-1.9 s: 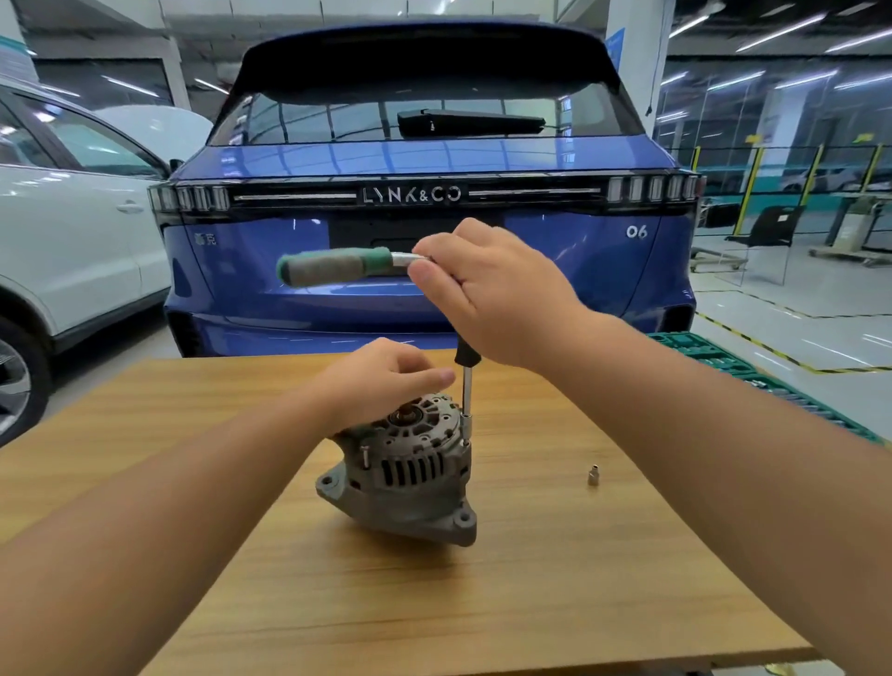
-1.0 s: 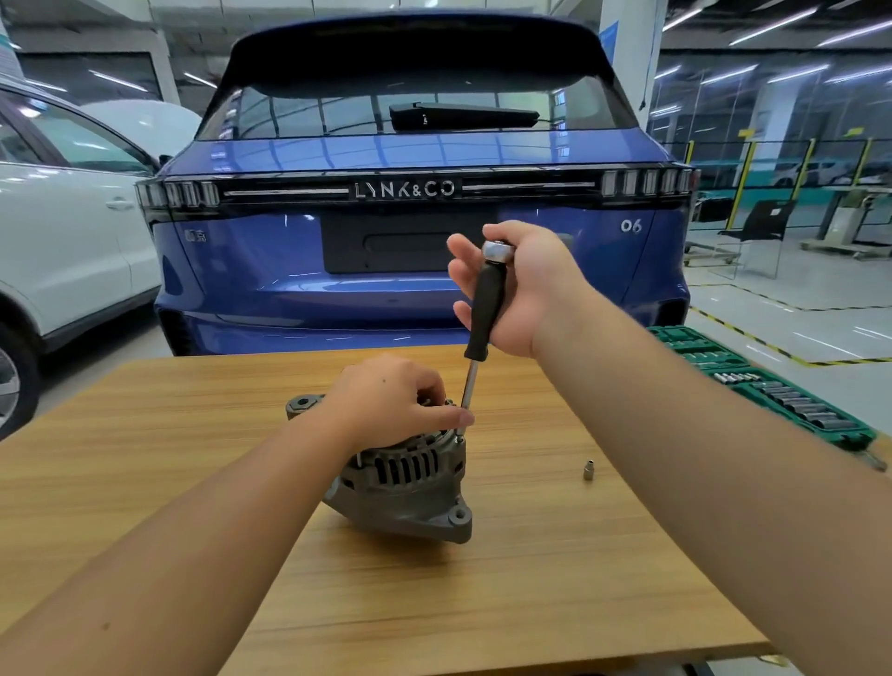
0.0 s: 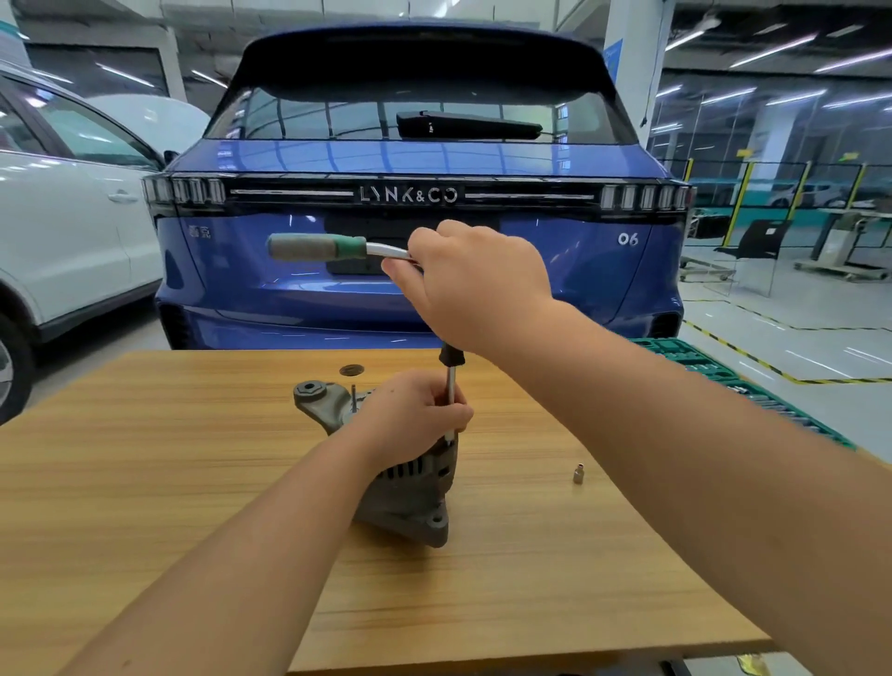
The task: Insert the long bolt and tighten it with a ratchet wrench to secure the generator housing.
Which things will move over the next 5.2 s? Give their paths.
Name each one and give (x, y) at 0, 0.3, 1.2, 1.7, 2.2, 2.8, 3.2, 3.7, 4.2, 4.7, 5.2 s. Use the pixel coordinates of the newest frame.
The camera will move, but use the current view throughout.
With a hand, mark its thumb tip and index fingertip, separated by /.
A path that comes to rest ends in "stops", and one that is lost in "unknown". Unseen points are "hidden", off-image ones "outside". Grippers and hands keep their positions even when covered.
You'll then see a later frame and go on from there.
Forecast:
green-handled ratchet wrench with black extension: (368, 250) (408, 238) (491, 259) (394, 256) (436, 251) (380, 265) (364, 259) (453, 268) (418, 265) (381, 244) (514, 263)
left hand: (472, 404)/(470, 419) (473, 405)/(470, 428) (470, 407)/(473, 422) (469, 408)/(473, 423) (468, 415)/(479, 406) (460, 418)/(467, 413) (467, 420)/(474, 414) stops
right hand: (390, 251)/(427, 269) (429, 258)/(441, 275) (447, 244)/(431, 243) (431, 253)/(415, 243) (426, 257)/(415, 259) (387, 277)/(389, 265) (394, 258)/(404, 283) (442, 247)/(430, 248) (421, 266)/(421, 244) (401, 246)/(438, 280) (450, 239)/(448, 234)

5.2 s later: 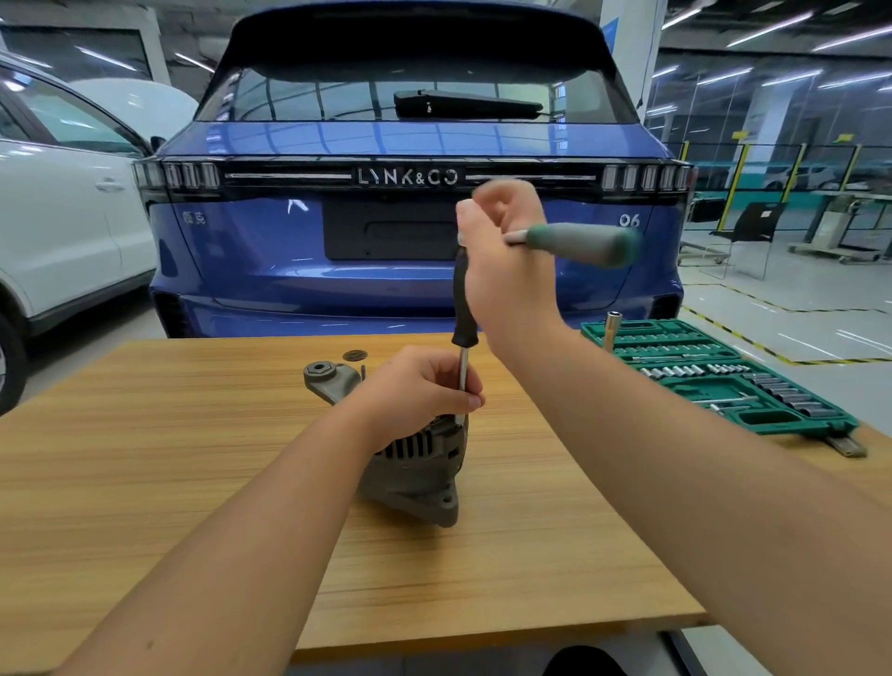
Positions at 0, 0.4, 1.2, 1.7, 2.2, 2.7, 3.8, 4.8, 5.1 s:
green-handled ratchet wrench with black extension: (530, 237) (408, 249) (462, 246) (425, 253) (380, 238) (548, 236) (464, 248) (404, 222) (483, 253)
right hand: (465, 213)/(463, 208) (422, 249)/(416, 248) (449, 221)/(434, 227) (432, 254)/(429, 250) (408, 243)/(444, 280) (459, 220)/(457, 223) (452, 223)/(430, 229) (431, 227)/(466, 266) (462, 225)/(448, 229)

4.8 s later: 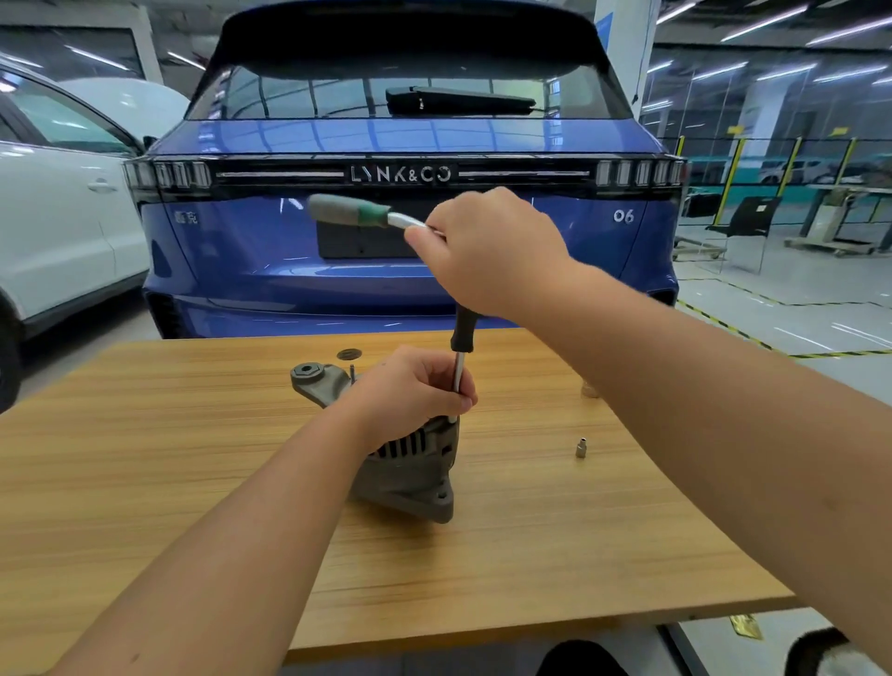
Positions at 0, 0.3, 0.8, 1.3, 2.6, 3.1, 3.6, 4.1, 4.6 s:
green-handled ratchet wrench with black extension: (390, 219) (471, 249) (381, 246) (394, 219) (389, 222) (520, 229) (523, 238) (546, 237) (550, 241)
right hand: (418, 223)/(454, 262) (450, 222)/(436, 225) (410, 244)/(400, 224) (415, 225)/(451, 263) (415, 233)/(441, 263) (449, 210)/(442, 210) (458, 216)/(443, 235) (442, 243)/(446, 226) (485, 209)/(442, 224)

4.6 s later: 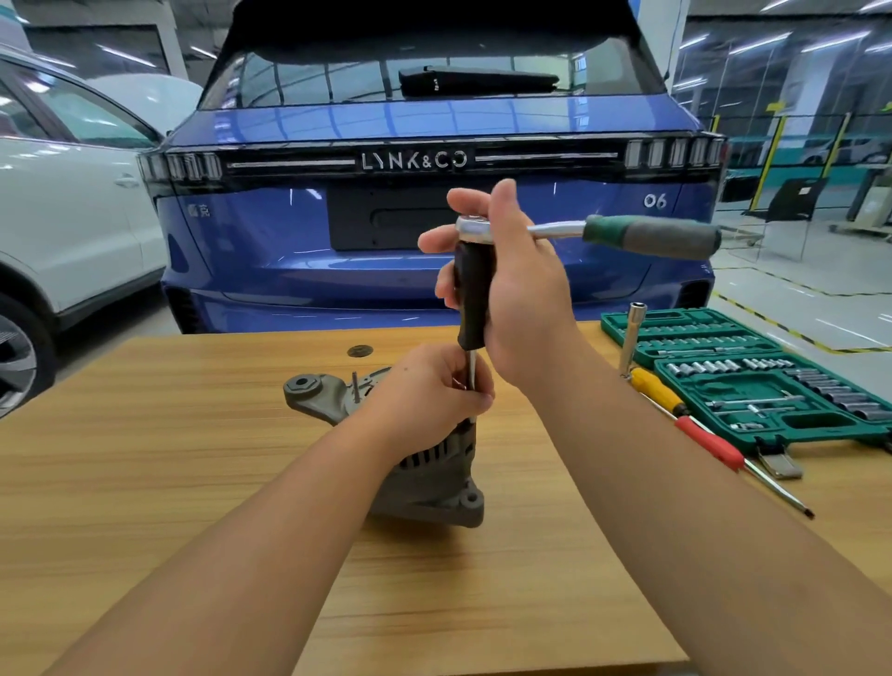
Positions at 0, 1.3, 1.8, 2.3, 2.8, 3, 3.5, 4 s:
green-handled ratchet wrench with black extension: (574, 229) (530, 206) (472, 223) (467, 222) (521, 231) (403, 209) (550, 219) (484, 203)
gray metal generator: (415, 464) (418, 445) stops
left hand: (488, 394)/(495, 387) (482, 387)/(490, 376) (487, 379)/(491, 372) (487, 374)/(492, 364) (489, 373)/(493, 370) (488, 378)/(494, 375) stops
right hand: (498, 192)/(448, 211) (472, 191)/(455, 209) (451, 207)/(455, 215) (459, 209)/(443, 208) (508, 199)/(455, 183) (428, 218)/(445, 213) (459, 241)/(466, 188) (456, 219)/(458, 223)

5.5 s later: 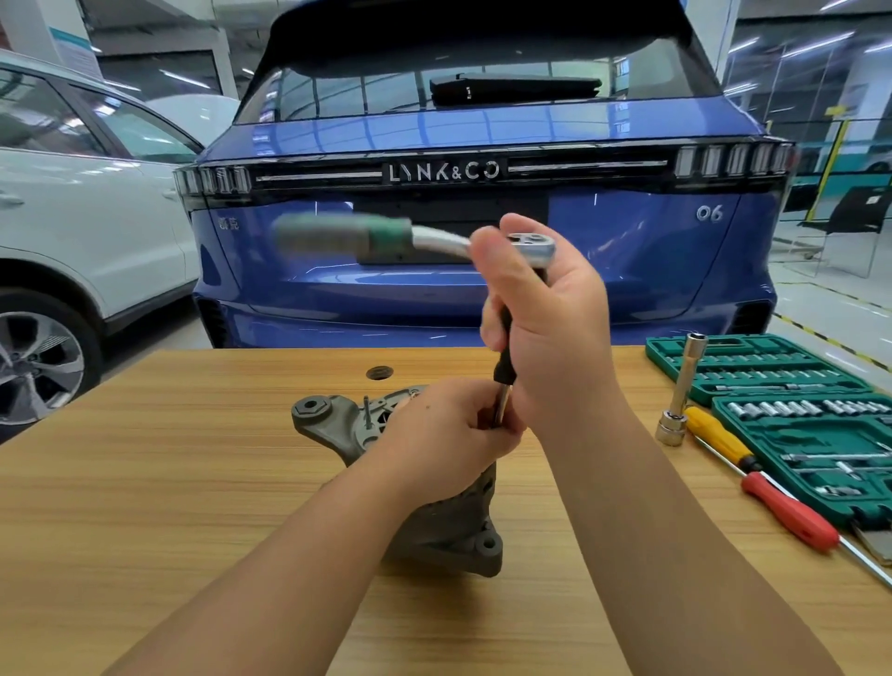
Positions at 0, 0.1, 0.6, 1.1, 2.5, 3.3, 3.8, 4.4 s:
green-handled ratchet wrench with black extension: (421, 238) (557, 226) (487, 291) (612, 228) (435, 307) (542, 293) (620, 251) (538, 226)
left hand: (522, 426)/(528, 428) (523, 426)/(532, 425) (515, 425)/(511, 420) (519, 424)/(523, 425) (513, 428)/(512, 429) (518, 424)/(514, 425) (518, 423)/(525, 421) (520, 427)/(525, 425)
right hand: (478, 241)/(484, 231) (492, 238)/(495, 252) (519, 261)/(481, 201) (472, 253)/(485, 213) (467, 261)/(466, 220) (505, 245)/(471, 210) (462, 269)/(483, 209) (477, 249)/(472, 266)

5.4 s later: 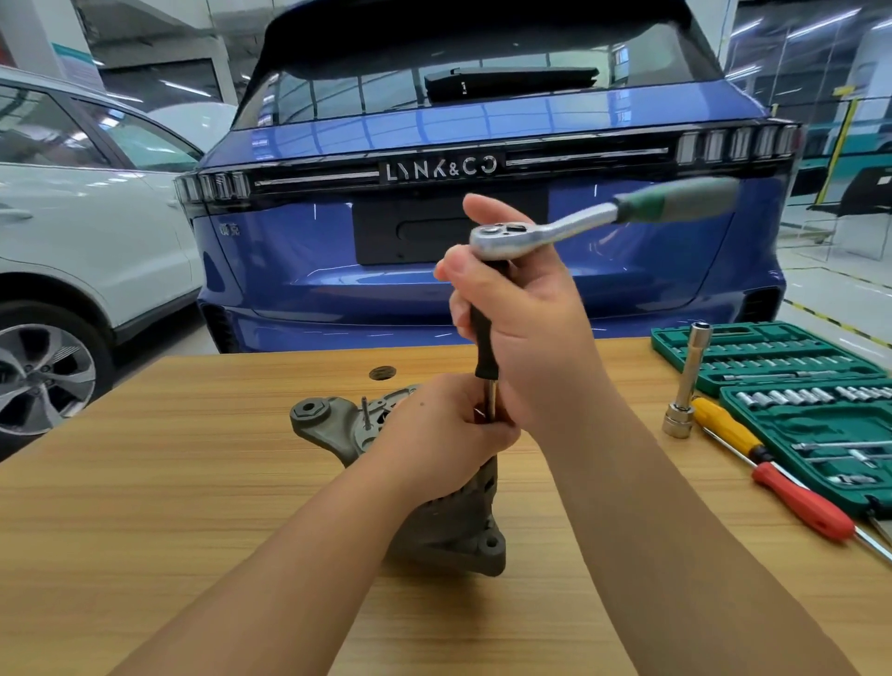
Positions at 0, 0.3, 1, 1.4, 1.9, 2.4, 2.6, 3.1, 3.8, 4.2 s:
green-handled ratchet wrench with black extension: (599, 215) (496, 283) (574, 247) (365, 295) (497, 260) (536, 215) (627, 238) (401, 234) (552, 288) (562, 206)
right hand: (450, 259)/(455, 211) (479, 270)/(456, 199) (452, 262)/(466, 204) (423, 262)/(436, 230) (467, 259)/(470, 188) (470, 247)/(469, 257) (456, 263)/(469, 196) (465, 237)/(459, 242) (469, 234)/(450, 203) (453, 259)/(452, 217)

